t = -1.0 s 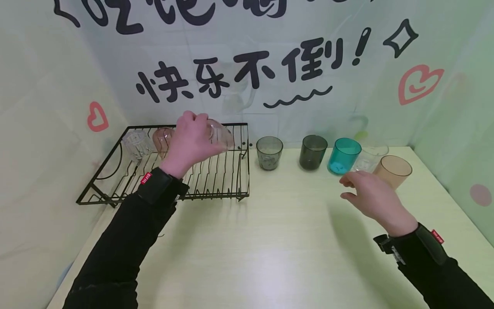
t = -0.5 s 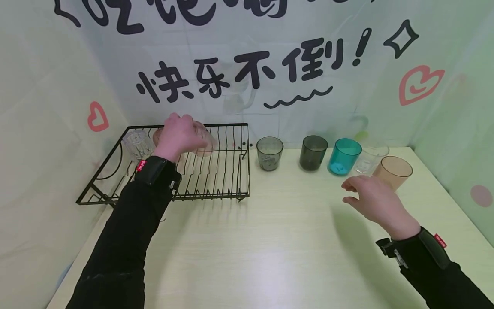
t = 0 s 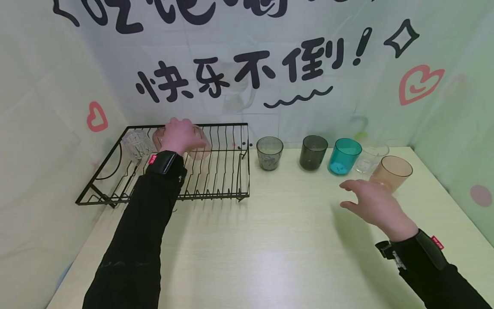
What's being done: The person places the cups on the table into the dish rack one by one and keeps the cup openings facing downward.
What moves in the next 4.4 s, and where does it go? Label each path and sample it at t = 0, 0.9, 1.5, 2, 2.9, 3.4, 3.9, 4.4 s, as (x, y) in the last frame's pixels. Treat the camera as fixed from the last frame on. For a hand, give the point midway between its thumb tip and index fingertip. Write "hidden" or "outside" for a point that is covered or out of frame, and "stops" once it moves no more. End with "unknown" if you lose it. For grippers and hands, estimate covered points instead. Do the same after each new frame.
left hand: (193, 141) (195, 141) (193, 135) (197, 137) (253, 161) (278, 182) (280, 197) (285, 197)
right hand: (335, 195) (332, 195) (334, 197) (335, 196) (338, 195) (345, 193) (362, 188) (380, 173)

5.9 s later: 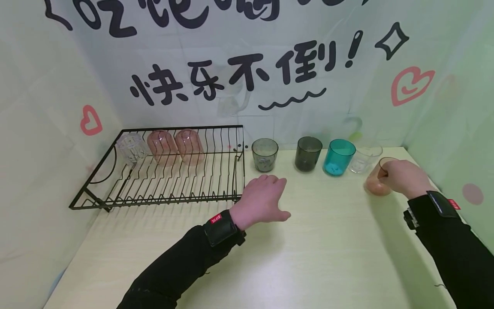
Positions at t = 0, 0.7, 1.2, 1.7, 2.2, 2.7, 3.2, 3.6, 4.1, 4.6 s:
pink translucent cup: (380, 177) (373, 178) (341, 181) (320, 177) (309, 175) (304, 177) (303, 174) (302, 173) (293, 166) (264, 155)
left hand: (282, 197) (279, 199) (280, 198) (284, 182) (289, 181) (289, 182) (289, 178) (288, 175) (276, 167) (251, 155)
right hand: (374, 178) (368, 178) (339, 182) (327, 177) (319, 176) (310, 179) (311, 178) (309, 177) (317, 170) (322, 179)

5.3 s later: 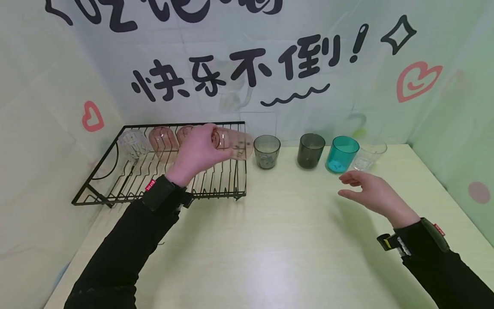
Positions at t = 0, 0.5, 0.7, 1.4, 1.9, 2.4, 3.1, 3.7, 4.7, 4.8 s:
pink translucent cup: (232, 142) (224, 143) (222, 143) (224, 141) (225, 143) (226, 143) (226, 141) (219, 141) stops
left hand: (223, 146) (212, 150) (216, 148) (223, 144) (223, 144) (223, 143) (223, 142) (228, 142) (232, 167) (231, 168)

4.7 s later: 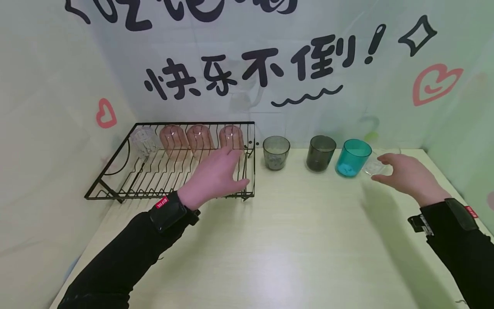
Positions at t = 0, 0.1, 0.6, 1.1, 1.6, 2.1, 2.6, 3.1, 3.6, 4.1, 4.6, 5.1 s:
clear glass cup: (380, 161) (380, 161) (380, 161) (380, 161) (375, 164) (384, 168) (386, 170) (366, 174) (346, 176) (319, 176) (300, 175) (296, 177)
left hand: (241, 167) (241, 168) (242, 171) (241, 171) (242, 174) (244, 180) (243, 179) (241, 185) (242, 187) (258, 186) (278, 187) (283, 187)
right hand: (368, 169) (371, 165) (375, 158) (372, 160) (370, 163) (382, 167) (390, 171) (371, 176) (348, 180) (326, 179) (310, 177) (305, 180)

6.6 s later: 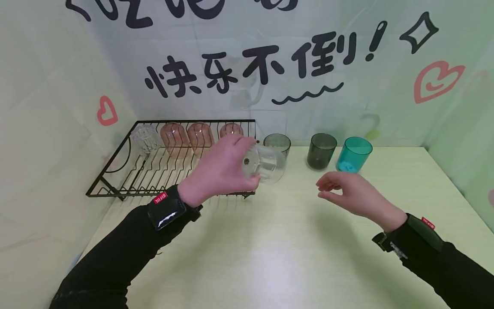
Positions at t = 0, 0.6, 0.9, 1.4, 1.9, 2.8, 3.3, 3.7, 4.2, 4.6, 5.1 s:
clear glass cup: (263, 163) (222, 155) (197, 151) (155, 147) (142, 156) (131, 168) (130, 170) stops
left hand: (252, 160) (212, 157) (188, 155) (150, 155) (140, 158) (135, 166) (133, 165) (132, 162) (141, 150) (169, 156) (202, 161)
right hand: (312, 191) (322, 200) (323, 203) (326, 203) (331, 206) (332, 208) unknown

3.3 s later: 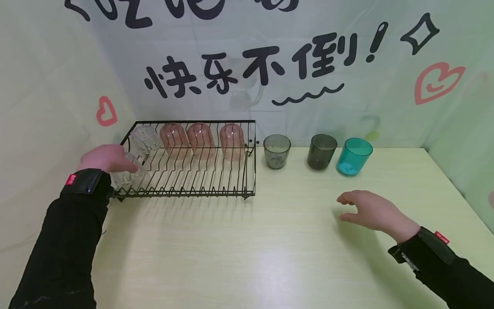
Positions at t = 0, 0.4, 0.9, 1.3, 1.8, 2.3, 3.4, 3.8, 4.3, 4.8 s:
teal translucent cup: (354, 156) (354, 156) (354, 156) (354, 156) (354, 156) (354, 156) (354, 156) (349, 158) (351, 160) (347, 163)
left hand: (132, 166) (131, 163) (141, 151) (168, 157) (202, 163) (223, 177) (240, 178) stops

